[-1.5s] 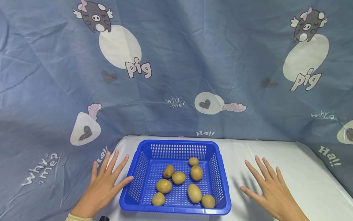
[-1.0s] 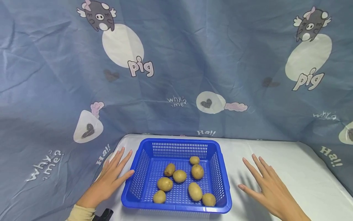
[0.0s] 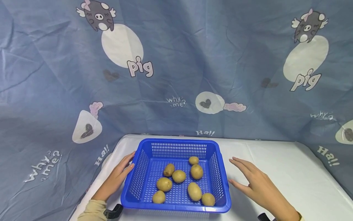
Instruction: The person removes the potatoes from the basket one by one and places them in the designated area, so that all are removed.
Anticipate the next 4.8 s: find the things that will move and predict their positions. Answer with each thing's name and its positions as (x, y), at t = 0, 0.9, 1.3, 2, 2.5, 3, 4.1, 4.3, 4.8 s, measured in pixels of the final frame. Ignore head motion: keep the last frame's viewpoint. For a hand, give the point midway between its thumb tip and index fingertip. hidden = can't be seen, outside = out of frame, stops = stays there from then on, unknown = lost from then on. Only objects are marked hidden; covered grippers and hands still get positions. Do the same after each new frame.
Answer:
right hand: (225, 169) (209, 160) (198, 157) (182, 162) (169, 170) (162, 178) (158, 187) stops

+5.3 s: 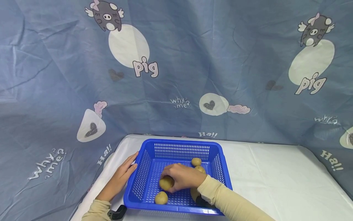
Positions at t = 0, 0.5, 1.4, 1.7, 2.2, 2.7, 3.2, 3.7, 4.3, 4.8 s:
yellow oval potato: (167, 183) (167, 178) (171, 163) (174, 159) (181, 152) (192, 149) (205, 147) (217, 149) (230, 154) (235, 161)
right hand: (161, 186) (161, 180) (167, 164) (169, 160) (176, 153) (187, 149) (201, 148) (214, 149) (226, 154) (232, 160)

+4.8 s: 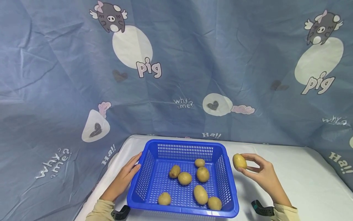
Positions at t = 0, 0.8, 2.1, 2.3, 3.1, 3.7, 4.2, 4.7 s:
yellow oval potato: (239, 163) (241, 170) (239, 174) stops
right hand: (236, 162) (237, 169) (236, 172) stops

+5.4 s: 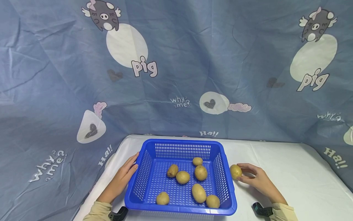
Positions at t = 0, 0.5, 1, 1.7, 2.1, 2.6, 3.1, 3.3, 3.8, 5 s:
right hand: (233, 170) (233, 170) (234, 170) (239, 165) (238, 161) (234, 156) (226, 152) (222, 150) (211, 149) (185, 155)

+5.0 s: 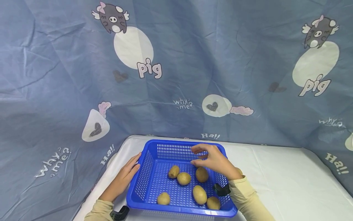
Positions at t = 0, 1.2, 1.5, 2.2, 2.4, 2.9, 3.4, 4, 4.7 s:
brownish knobbly potato: (174, 172) (174, 172) (174, 172) (174, 172) (173, 172) (173, 171) (173, 171) (173, 171) (172, 165)
right hand: (187, 156) (175, 163) (172, 166) (169, 170) (167, 172) (167, 172) (167, 172) (167, 172) (167, 165)

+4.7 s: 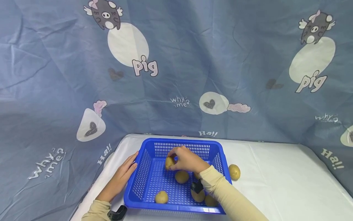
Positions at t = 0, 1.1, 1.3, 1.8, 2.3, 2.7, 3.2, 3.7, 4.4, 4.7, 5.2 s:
brownish knobbly potato: (170, 163) (179, 156) (184, 154) (200, 151) (214, 151) (227, 153) (239, 158) (246, 164) (249, 171) (248, 173) (247, 174)
right hand: (164, 164) (174, 156) (179, 154) (196, 151) (211, 150) (224, 152) (236, 158) (243, 163) (245, 170) (244, 173) (243, 173)

